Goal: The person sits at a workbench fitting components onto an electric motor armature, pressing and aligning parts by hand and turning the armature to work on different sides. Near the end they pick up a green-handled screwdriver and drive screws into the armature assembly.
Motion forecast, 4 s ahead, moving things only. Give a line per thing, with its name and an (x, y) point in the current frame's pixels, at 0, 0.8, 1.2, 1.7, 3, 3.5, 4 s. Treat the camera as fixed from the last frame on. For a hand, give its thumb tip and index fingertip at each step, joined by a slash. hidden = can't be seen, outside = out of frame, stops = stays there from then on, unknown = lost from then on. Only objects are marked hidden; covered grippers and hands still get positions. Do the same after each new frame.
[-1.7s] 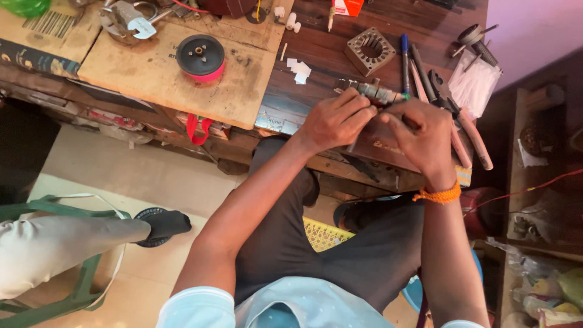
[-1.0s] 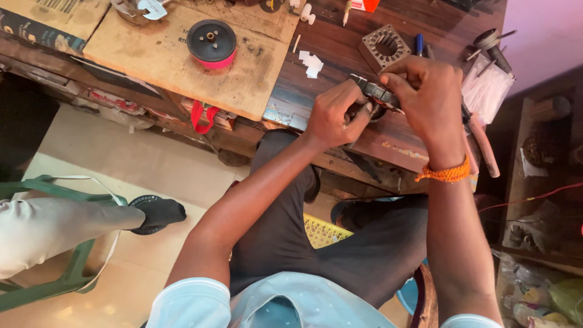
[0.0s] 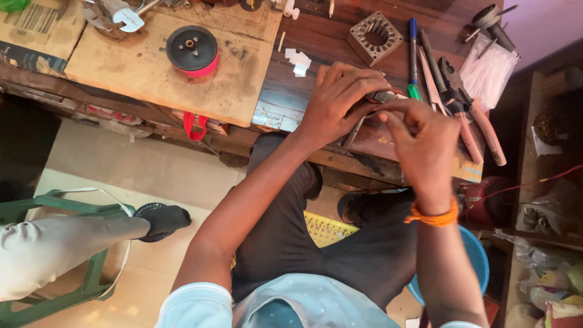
copper-wound motor armature with shaft: (381, 95) (379, 84) (374, 81) (386, 85) (373, 83) (388, 89) (379, 84)
left hand: (378, 106)/(386, 82) (375, 107)/(374, 103) (366, 96)/(358, 96) (375, 98)/(376, 89) (370, 97)/(357, 97) (386, 101)/(397, 69) (376, 107)/(381, 99)
right hand: (385, 115)/(388, 107) (392, 144)/(393, 130) (386, 69)/(390, 65) (396, 59)/(398, 55) (388, 60)/(390, 56) (412, 88)/(414, 84) (395, 122)/(398, 114)

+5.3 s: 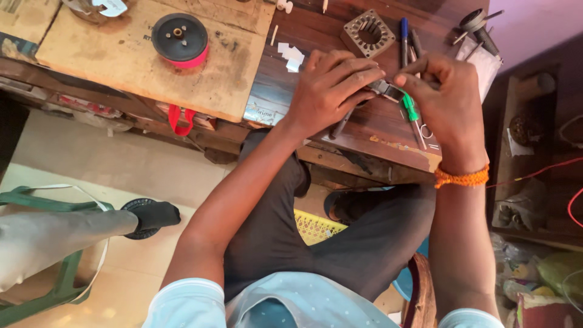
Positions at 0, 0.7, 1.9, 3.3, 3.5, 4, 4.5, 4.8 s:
copper-wound motor armature with shaft: (378, 87) (371, 82) (381, 88) (371, 79) (371, 80) (378, 87) (369, 80) (368, 80)
left hand: (371, 95)/(381, 68) (364, 109)/(375, 98) (375, 95)/(390, 70) (365, 94)/(352, 97) (367, 90)/(355, 94) (378, 99)/(385, 67) (365, 100)/(355, 101) (358, 96)/(347, 95)
right hand: (399, 80)/(402, 77) (384, 128)/(389, 122) (396, 101)/(400, 99) (384, 62)/(386, 63) (388, 61)/(392, 62) (394, 102)/(398, 96) (390, 118)/(396, 112) (380, 63)/(382, 58)

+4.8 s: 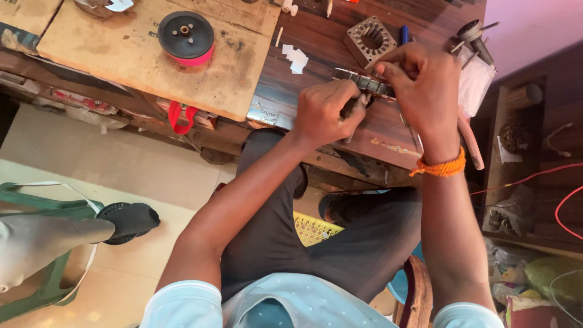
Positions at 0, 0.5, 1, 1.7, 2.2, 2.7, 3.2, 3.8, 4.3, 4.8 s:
copper-wound motor armature with shaft: (371, 85) (383, 92) (374, 87) (372, 85) (387, 93) (374, 86) (373, 85) (375, 92) (369, 84) (374, 86)
left hand: (360, 100)/(350, 99) (384, 106)/(397, 72) (374, 114)/(377, 102) (367, 97)/(354, 98) (377, 98)/(392, 79) (373, 104)/(363, 102) (372, 97)/(359, 98) (375, 108)/(391, 93) (361, 101)/(354, 101) (368, 104)/(368, 99)
right hand: (383, 69)/(385, 63) (411, 87)/(412, 84) (382, 129)/(388, 125) (390, 68)/(391, 64) (398, 108)/(400, 104) (395, 115)/(405, 110) (390, 68)/(394, 67) (389, 112)/(390, 106) (388, 84)/(396, 79) (403, 80)/(406, 76)

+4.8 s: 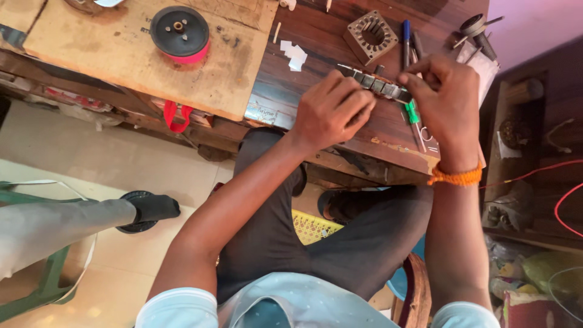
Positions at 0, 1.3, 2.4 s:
left hand: (368, 102)/(368, 97) (358, 95)/(349, 96) (369, 104)/(390, 87)
right hand: (404, 77)/(407, 73) (382, 63)/(383, 60) (363, 131)/(368, 132)

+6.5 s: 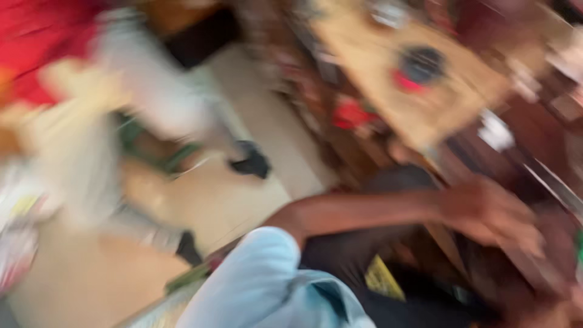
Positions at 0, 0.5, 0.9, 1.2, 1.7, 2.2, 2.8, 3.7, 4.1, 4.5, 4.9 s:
copper-wound motor armature with shaft: (554, 184) (554, 184) (554, 184) (554, 184) (554, 184) (554, 184) (571, 219) (567, 216) (565, 215) (581, 217) (574, 212)
blue marker cap: hidden outside outside (566, 264) (507, 304) (520, 284) (545, 187) hidden hidden (538, 186) (525, 201)
left hand: (519, 247)/(547, 248) (494, 193)/(489, 193) (501, 202)/(495, 203) (521, 272)/(557, 248) (486, 311)/(501, 305) (484, 281)/(514, 283) (552, 227)/outside (553, 230)/(576, 215) (552, 230)/(575, 215) (520, 196)/(575, 167) (503, 207)/(572, 172)
right hand: (558, 288)/(574, 290) outside outside outside (530, 311)/(522, 298) outside outside outside outside outside (560, 237)/(567, 228)

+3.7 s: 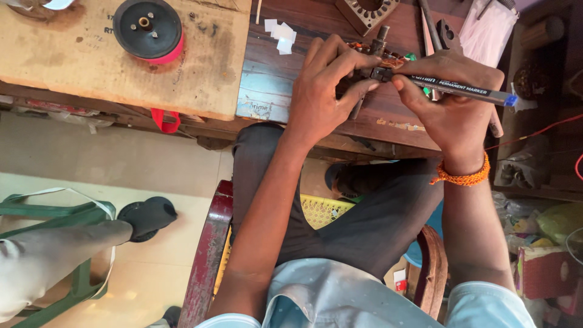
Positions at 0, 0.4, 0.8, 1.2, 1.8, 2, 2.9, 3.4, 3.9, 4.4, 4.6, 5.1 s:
copper-wound motor armature with shaft: (373, 62) (372, 62) (377, 62) (371, 61) (376, 62) (376, 62) (376, 62) (376, 62) (376, 62) (381, 64) (385, 66) (385, 62)
black permanent marker: (446, 87) (446, 83) (510, 112) (410, 107) (414, 97) (403, 95) (399, 124) (458, 56) (427, 53) stops
blue marker cap: hidden hidden (327, 68) (331, 88) (341, 96) (340, 95) (352, 117) (420, 30) (417, 18) stops
green-handled screwdriver: (425, 89) (425, 89) (425, 89) (425, 89) (425, 89) (425, 89) (425, 89) (425, 89) (433, 77) (536, 87) (548, 75) (496, 67)
left hand: (373, 84)/(375, 61) (373, 83)/(375, 60) (328, 82)/(336, 25) (326, 101)/(340, 30) (335, 103)/(354, 38) (337, 109)/(355, 49) (350, 121)/(383, 68) (341, 93)/(324, 46) (341, 91)/(339, 47) (382, 92)/(378, 59) (387, 97)/(387, 64) (386, 105)/(396, 61)
right hand: (398, 82)/(403, 73) (397, 80)/(404, 74) (441, 96)/(450, 79) (373, 99)/(373, 83) (371, 104)/(381, 90) (365, 100)/(372, 88) (381, 125)/(383, 117) (455, 70)/(476, 48) (416, 94)/(430, 63) (525, 111)/(518, 100) (537, 108)/(532, 89) (478, 111)/(530, 88)

